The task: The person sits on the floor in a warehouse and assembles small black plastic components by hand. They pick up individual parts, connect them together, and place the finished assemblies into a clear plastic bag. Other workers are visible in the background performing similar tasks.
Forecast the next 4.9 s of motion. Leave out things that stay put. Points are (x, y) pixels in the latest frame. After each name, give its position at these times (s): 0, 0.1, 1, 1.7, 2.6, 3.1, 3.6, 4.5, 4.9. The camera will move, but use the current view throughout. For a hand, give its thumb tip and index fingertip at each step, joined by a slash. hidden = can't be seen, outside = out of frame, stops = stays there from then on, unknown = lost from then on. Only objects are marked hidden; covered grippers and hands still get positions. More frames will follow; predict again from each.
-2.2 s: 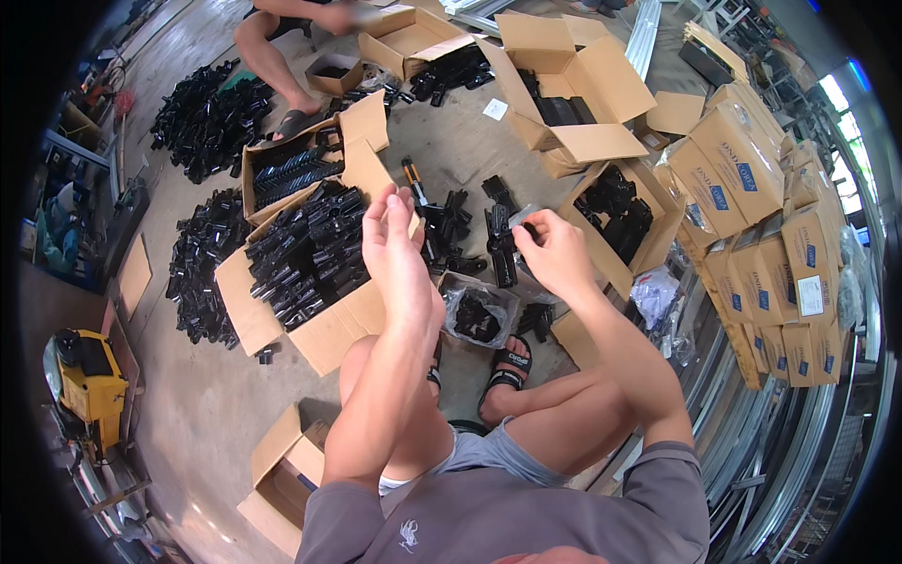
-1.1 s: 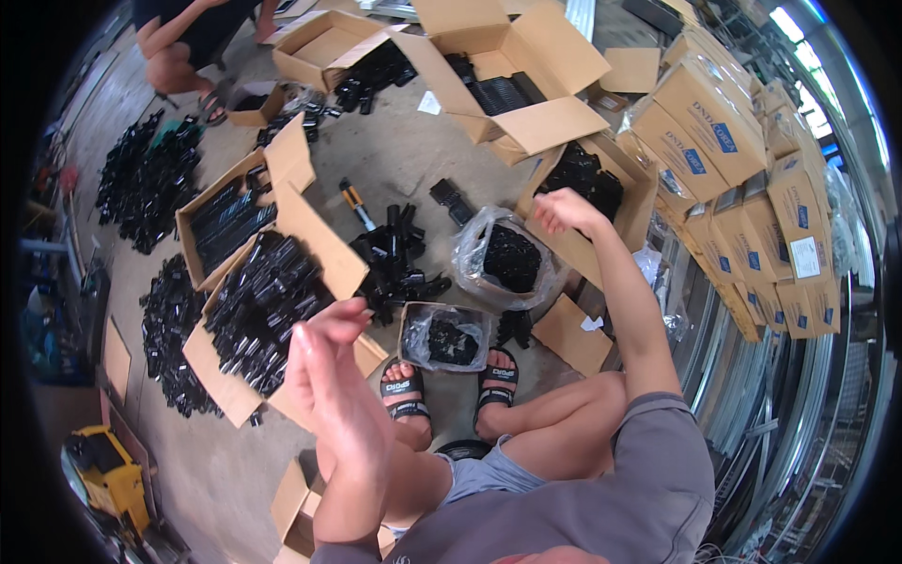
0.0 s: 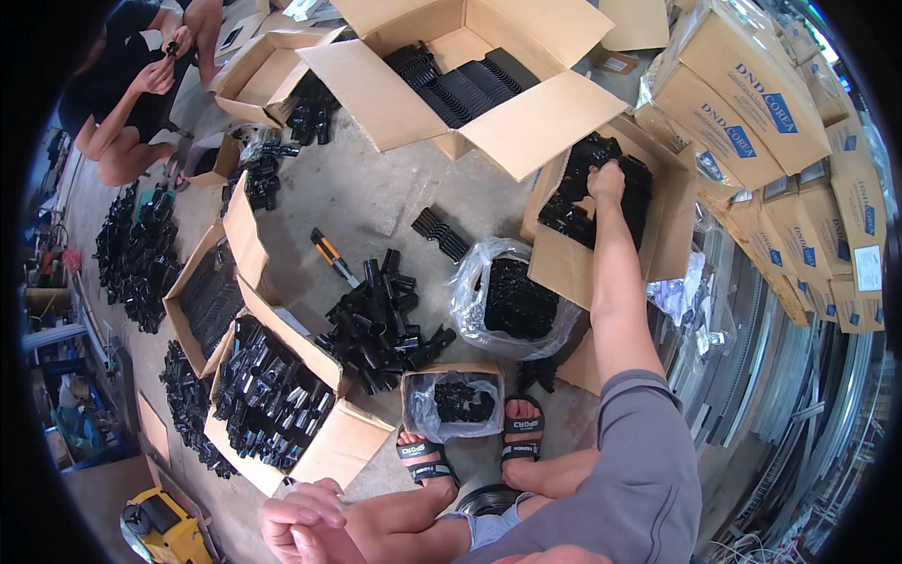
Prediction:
black T-shaped bracket pair: hidden hidden hidden (616, 228) (566, 355) (510, 432) (475, 490) (461, 473) (457, 481)
left hand: (294, 535)/(306, 517) (308, 531)/(314, 515) (341, 549)/(342, 531) (361, 553)/(351, 533) (424, 542)/(428, 530) (523, 477)/(512, 435) (459, 522)/(483, 471) (475, 505)/(461, 459) (465, 525)/(453, 471)
right hand: (591, 167)/(610, 162) (591, 168)/(605, 169) (613, 212)/(632, 221) (628, 228)/(624, 213) (573, 357)/(573, 345) (539, 433)/(521, 407) (515, 483)/(501, 454) (495, 498)/(496, 444) (490, 493)/(495, 446)

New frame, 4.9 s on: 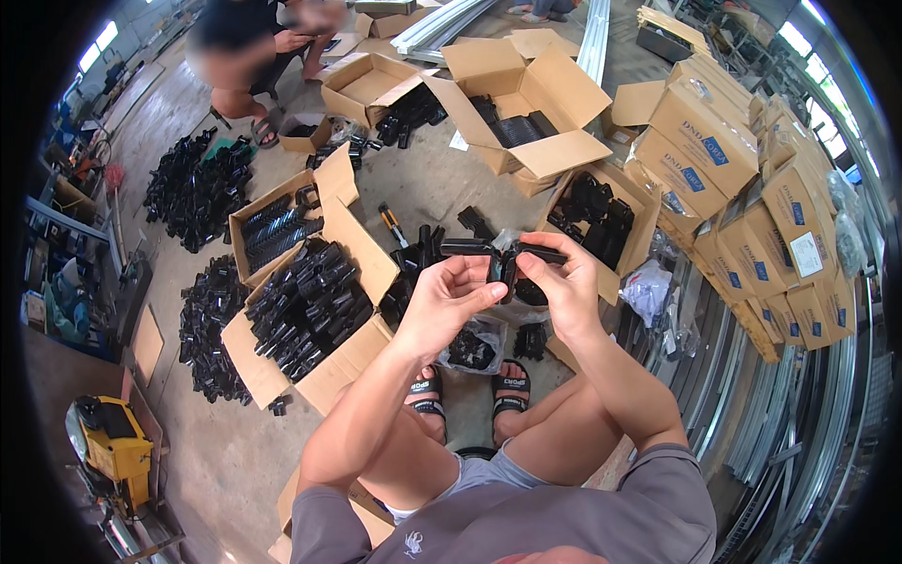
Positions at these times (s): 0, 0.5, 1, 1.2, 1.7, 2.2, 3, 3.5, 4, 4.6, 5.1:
black T-shaped bracket pair: (502, 257) (496, 263) (460, 253) (440, 257) (427, 263) (442, 260) (438, 254) (439, 267) (440, 259) (415, 253) (438, 228)
small black nut: hidden hidden hidden hidden hidden (535, 272) (451, 250) (428, 251) (433, 248) hidden hidden
left hand: (501, 289)/(497, 264) (500, 295)/(493, 269) (466, 283)/(450, 261) (441, 283)/(413, 248) (435, 290)/(420, 249) (439, 283)/(424, 246) (431, 278)/(409, 240) (443, 270)/(424, 238) (440, 275)/(420, 240) (420, 275)/(397, 243) (431, 249)/(417, 230)
right hand: (520, 260)/(524, 238) (513, 266)/(518, 245) (575, 204)/(550, 210) (546, 280)/(547, 284) (540, 288)/(539, 290) (541, 269)/(539, 265) (461, 252)/(453, 245) (447, 252)/(442, 243) (451, 249)/(446, 247) (508, 225)/(505, 216) (473, 362)/(472, 359)

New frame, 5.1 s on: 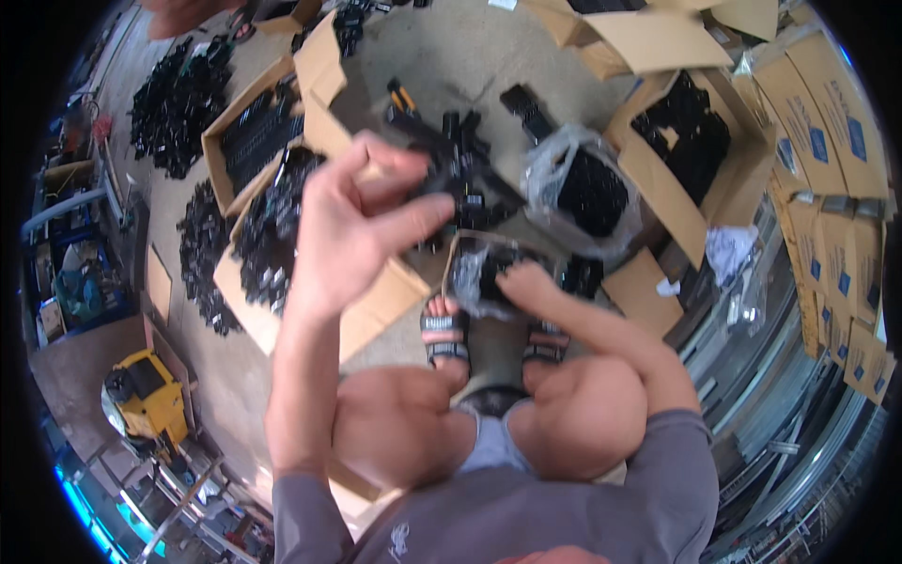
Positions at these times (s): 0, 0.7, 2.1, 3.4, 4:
black T-shaped bracket pair: (454, 165) (345, 286) outside outside (416, 169)
left hand: (441, 209)/(415, 171) (331, 352)/(299, 309) outside outside/(337, 545) (416, 206)/(397, 172)
right hand: (508, 289)/(507, 284) (530, 314)/(527, 299) (391, 554)/(430, 534) (537, 522)/(553, 502) (557, 221)/(538, 226)

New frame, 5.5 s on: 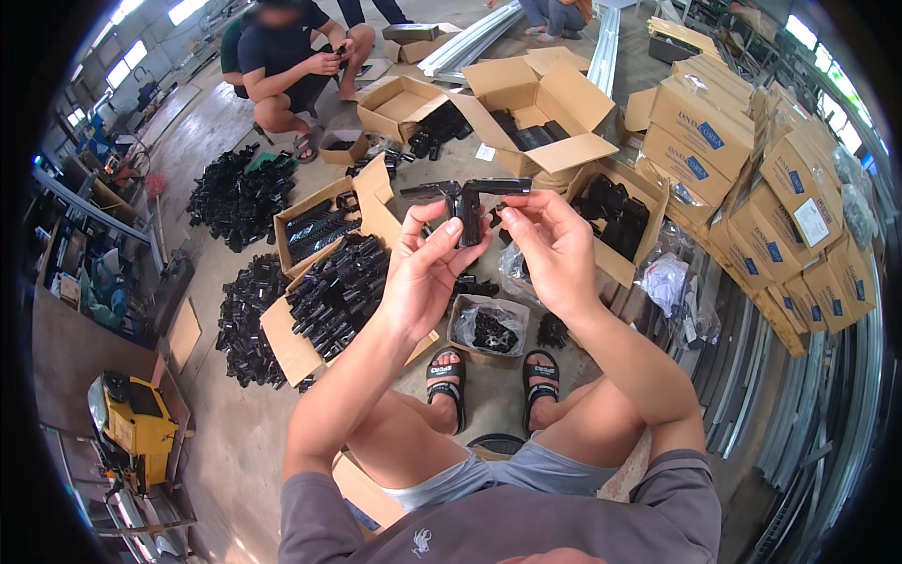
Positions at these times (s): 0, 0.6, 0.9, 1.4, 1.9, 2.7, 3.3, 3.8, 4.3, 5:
black T-shaped bracket pair: (467, 202) (494, 224) (503, 225) (504, 225) (505, 223) (481, 218) (486, 220) (491, 220) stops
small black bolt: (498, 213) hidden hidden hidden hidden (509, 235) (505, 226) stops
left hand: (456, 224)/(447, 209) (492, 251)/(477, 231) (493, 252)/(479, 234) (500, 252)/(482, 230) (499, 249)/(485, 227) (469, 235)/(468, 226) (473, 237)/(471, 228) (484, 239)/(475, 227) (491, 240)/(478, 227) (492, 243)/(479, 229)
right hand: (511, 216)/(514, 203) (541, 211)/(532, 243) (551, 214)/(540, 244) (554, 213)/(541, 244) (556, 202)/(529, 243) (534, 231)/(517, 234) (526, 234)/(519, 226) (514, 233)/(513, 223) stops

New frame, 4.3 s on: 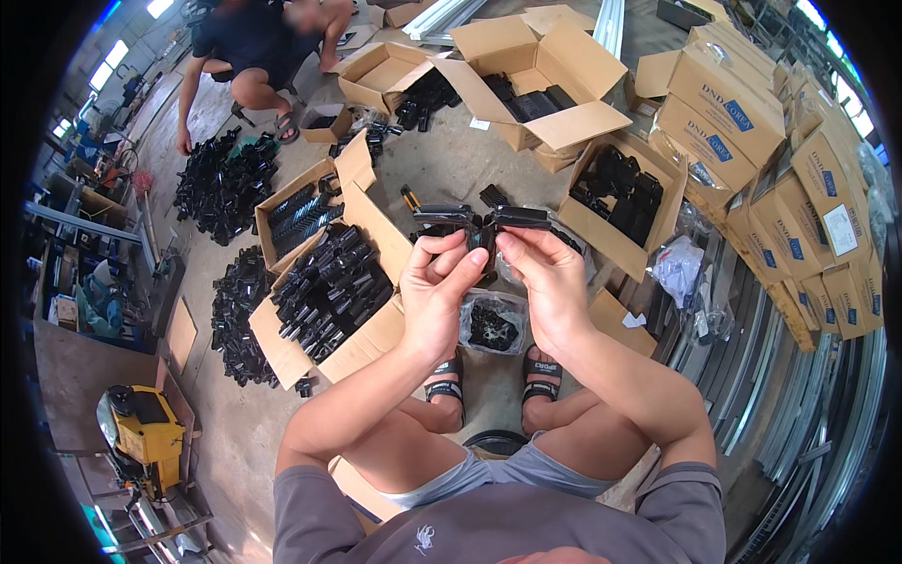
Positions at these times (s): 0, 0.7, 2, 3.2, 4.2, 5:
black T-shaped bracket pair: (482, 226) (485, 222) (485, 222) (490, 224) (482, 237) (472, 248)
left hand: (480, 255)/(464, 238) (481, 257)/(465, 239) (483, 256)/(469, 240) (487, 258)/(473, 242) (467, 259)/(463, 238) (477, 279)/(467, 228)
right hand: (506, 240)/(503, 228) (509, 237)/(503, 231) (507, 238)/(502, 235) (514, 238)/(507, 234) (525, 248)/(514, 222) (526, 251)/(520, 221)

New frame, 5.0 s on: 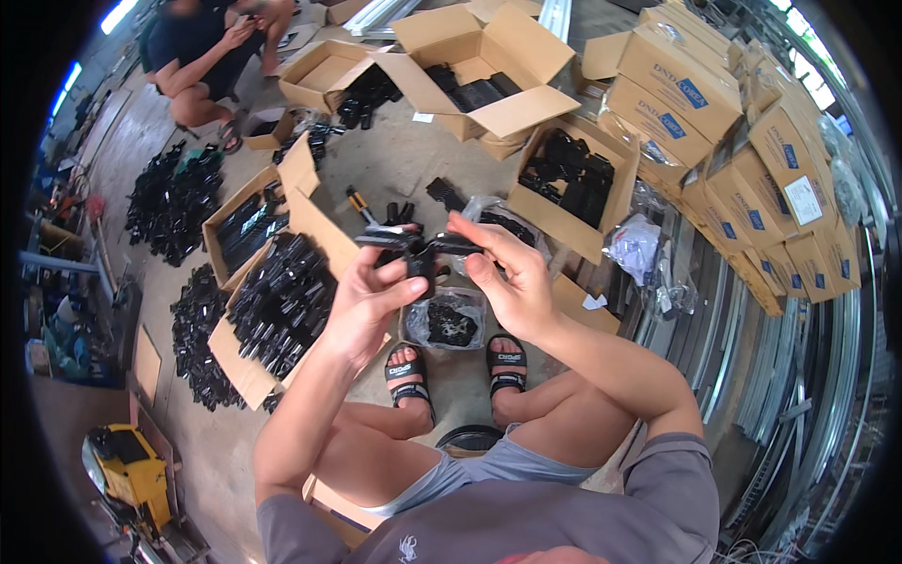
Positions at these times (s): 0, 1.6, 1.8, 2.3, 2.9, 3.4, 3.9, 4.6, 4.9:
black T-shaped bracket pair: (420, 251) (444, 254) (443, 275) (429, 281) (449, 289) (461, 308) (472, 295) (459, 319) (459, 315)
straight black joint plate: hidden (465, 212) (443, 255) (421, 261) (441, 271) (462, 298) (478, 282) (460, 301) (463, 303)
left hand: (427, 283)/(413, 229) (445, 288)/(443, 240) (438, 307)/(440, 258) (424, 316)/(420, 276) (454, 323)/(449, 260) (463, 322)/(465, 283) (462, 310)/(464, 280) (457, 325)/(459, 291) (464, 329)/(464, 293)
right hand: (477, 249)/(469, 217) (547, 215)/(530, 191) (503, 298)/(470, 263) (474, 284)/(465, 266) (475, 295)/(469, 265) (478, 314)/(473, 275) (463, 300)/(479, 273) (464, 339)/(464, 282) (462, 321)/(482, 284)

